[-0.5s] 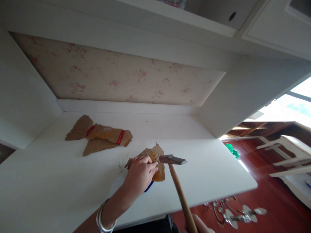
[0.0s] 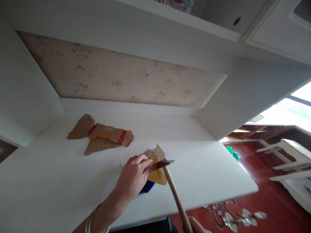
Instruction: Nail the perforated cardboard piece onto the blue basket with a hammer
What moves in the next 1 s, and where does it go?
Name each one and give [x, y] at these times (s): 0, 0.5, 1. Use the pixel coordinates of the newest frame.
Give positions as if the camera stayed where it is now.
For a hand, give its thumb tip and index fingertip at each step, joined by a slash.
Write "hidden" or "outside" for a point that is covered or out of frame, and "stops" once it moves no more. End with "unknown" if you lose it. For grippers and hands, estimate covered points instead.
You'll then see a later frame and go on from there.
perforated brown and yellow cardboard piece: [154, 164] [152, 165] [145, 174]
left hand: [149, 164]/[153, 164] [148, 155]/[148, 152] [140, 159]/[137, 157]

